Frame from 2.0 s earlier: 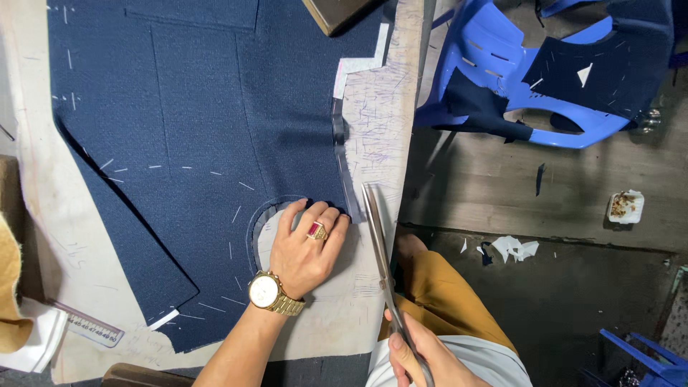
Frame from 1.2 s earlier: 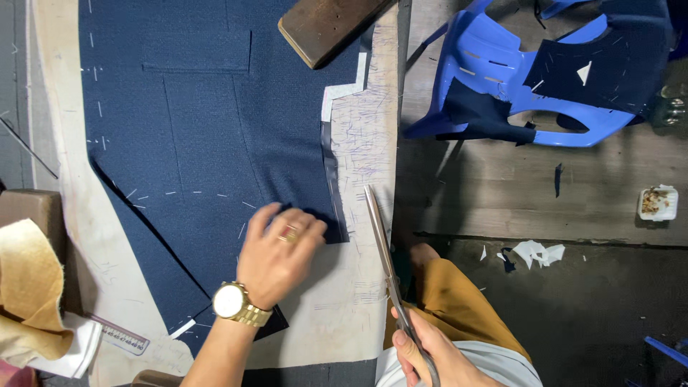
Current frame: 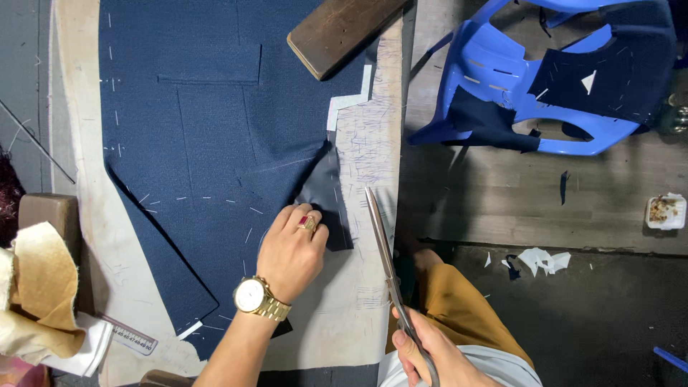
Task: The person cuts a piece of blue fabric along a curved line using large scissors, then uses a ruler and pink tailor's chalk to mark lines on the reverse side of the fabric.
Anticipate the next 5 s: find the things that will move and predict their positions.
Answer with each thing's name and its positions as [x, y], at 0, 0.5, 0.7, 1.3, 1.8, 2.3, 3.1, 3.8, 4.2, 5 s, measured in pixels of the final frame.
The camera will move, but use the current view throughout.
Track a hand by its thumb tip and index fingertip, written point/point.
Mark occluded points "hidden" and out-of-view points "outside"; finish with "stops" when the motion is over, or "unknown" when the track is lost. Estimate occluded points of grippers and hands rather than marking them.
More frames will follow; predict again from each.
large tailor's scissors: [393, 288] [396, 288] [399, 285] [417, 299] [435, 317] [425, 321] [387, 317] [366, 310] stops
left hand: [319, 227]/[323, 227] [331, 203]/[337, 193] [329, 211]/[336, 197] [333, 260]/[341, 247] [329, 245]/[335, 235] [326, 248]/[332, 239] [328, 249]/[335, 244] stops
right hand: [393, 332]/[385, 319] [397, 329]/[388, 317] [400, 326]/[390, 315] [426, 337]/[419, 324] [461, 373]/[455, 353] [450, 366]/[446, 376] [393, 369]/[390, 375] [353, 357]/[358, 352] [352, 356]/[356, 340] [352, 355]/[353, 344]

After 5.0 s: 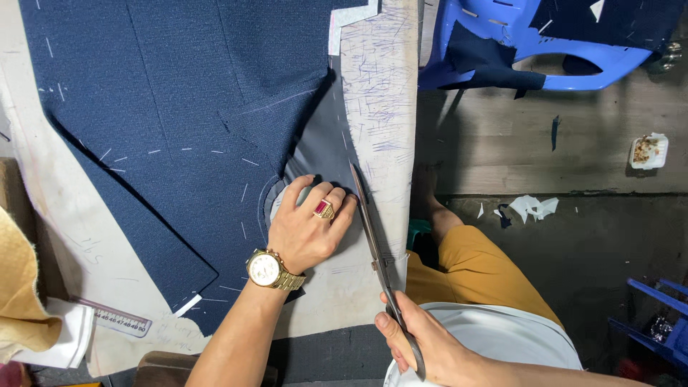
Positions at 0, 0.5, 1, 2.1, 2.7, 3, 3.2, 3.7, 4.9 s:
large tailor's scissors: [381, 264] [379, 259] [377, 253] [372, 241] [369, 240] [370, 236] [367, 227] [365, 227] [362, 214]
right hand: [375, 317]/[372, 305] [373, 310]/[370, 303] [372, 305]/[368, 296] [364, 291]/[368, 291] [362, 290]/[363, 285] [364, 286]/[366, 283] [359, 278]/[363, 277] [357, 277]/[359, 272] [353, 265]/[359, 264]

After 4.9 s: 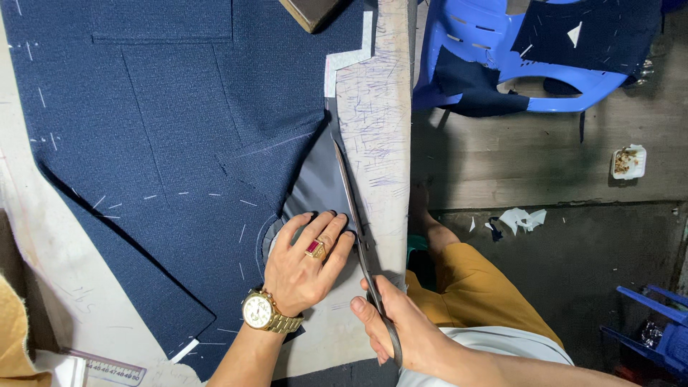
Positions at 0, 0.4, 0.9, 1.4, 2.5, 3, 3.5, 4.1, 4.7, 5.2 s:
large tailor's scissors: [361, 247] [359, 236] [358, 234] [354, 226] [347, 219] [346, 210] [344, 211] [342, 204] [337, 197] [334, 193]
left hand: [339, 250]/[349, 235] [334, 250]/[345, 236] [333, 253]/[345, 236] [333, 253]/[340, 236] [312, 245]/[319, 235] [297, 236]/[303, 228] [295, 238]/[303, 229] [285, 235]/[293, 225] stops
right hand: [353, 301]/[359, 298] [347, 294]/[352, 290] [345, 291]/[352, 289] [337, 278]/[344, 280] [329, 277]/[336, 280] [322, 260]/[326, 263] [315, 260]/[323, 268] [312, 253]/[317, 258] [306, 248]/[309, 255] [303, 241]/[307, 252]

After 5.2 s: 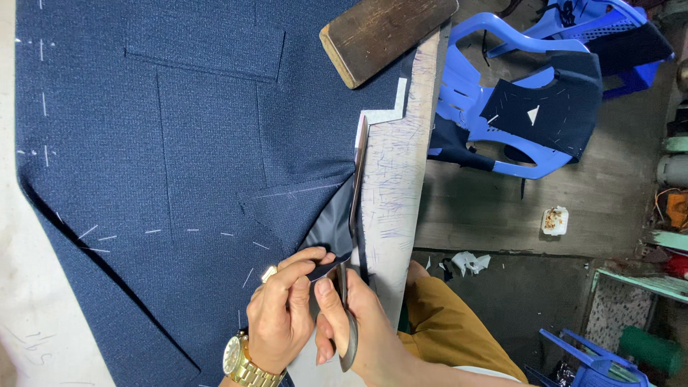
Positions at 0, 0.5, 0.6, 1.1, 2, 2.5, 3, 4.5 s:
large tailor's scissors: [351, 236] [351, 233] [351, 233] [350, 230] [359, 282] [539, 197] [503, 101] [471, 104]
blue fabric jacket panel: [210, 180] [210, 178] [211, 178] [212, 178] [211, 176] [232, 174] stops
thin dark lining strip with white tape: [362, 239] [362, 239] [362, 239] [362, 239] [362, 239] [364, 182] [352, 180] [351, 183]
left hand: [302, 278]/[311, 267] [304, 277]/[311, 267] [304, 277]/[311, 266] [304, 277]/[310, 266] [319, 288]/[318, 260] [426, 196]/[422, 194] [399, 130]/[408, 127] [391, 119]/[402, 121]
right hand: [318, 284]/[314, 295] [316, 279]/[312, 292] [316, 280]/[312, 291] [317, 275]/[319, 294] [374, 326]/[354, 330] [552, 232]/[546, 232] [543, 118]/[519, 132] [520, 129]/[498, 133]

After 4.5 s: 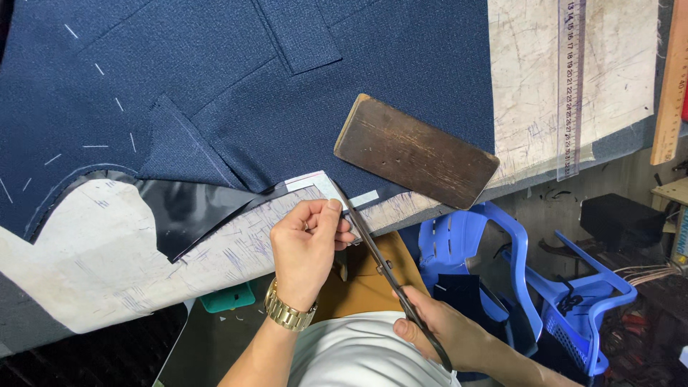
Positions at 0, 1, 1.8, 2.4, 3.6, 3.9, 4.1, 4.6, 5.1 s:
large tailor's scissors: [386, 269] [383, 267] [380, 265] [436, 298] outside outside stops
blue fabric jacket panel: [204, 81] [204, 81] [204, 81] [204, 81] [189, 71] [186, 59] [185, 62] [186, 54] [190, 55]
dark wooden block weight: [416, 151] [416, 151] [416, 151] [416, 151] [416, 151] [410, 153] [551, 25] outside outside
thin dark lining strip with white tape: [269, 197] [270, 197] [269, 195] [274, 242] hidden hidden hidden hidden hidden
left hand: [335, 203]/[340, 214] [334, 204]/[339, 214] [334, 203]/[339, 213] [319, 279]/[318, 281] [235, 177]/[238, 164] [238, 181]/[234, 160] [235, 199]/[237, 185] [237, 147]/[246, 125] [258, 159]/[288, 137]
right hand: [393, 324]/[390, 305] [394, 322]/[393, 305] [390, 321]/[390, 305] [446, 335]/[438, 317] [466, 76]/[489, 46] [385, 171]/[408, 130] [488, 65]/[528, 38] outside [368, 116]/[356, 109]

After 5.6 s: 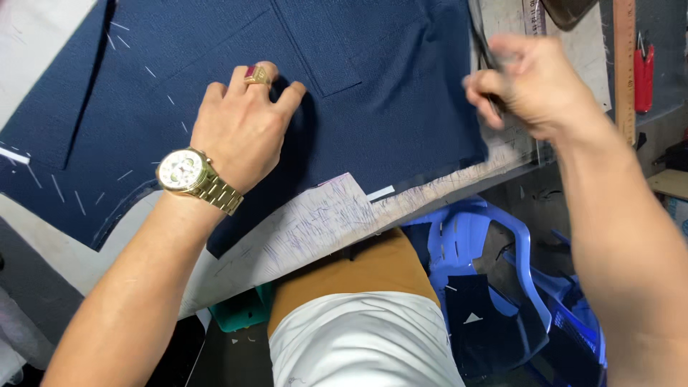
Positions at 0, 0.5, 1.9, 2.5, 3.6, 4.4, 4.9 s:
large tailor's scissors: [486, 59] [382, 47] [390, 287] [395, 275] [354, 281] [360, 289] [327, 306]
left hand: [272, 119]/[299, 95] [301, 137]/[320, 95] [330, 166]/[351, 162] [329, 169]/[355, 166] [331, 175]/[356, 170] [325, 182]/[358, 168] [325, 184]/[362, 173]
right hand: [475, 83]/[482, 59] [383, 112]/[403, 79] [384, 337]/[380, 323] [386, 329]/[386, 329] [357, 337]/[356, 325] [359, 342]/[365, 345] [291, 358]/[288, 336]

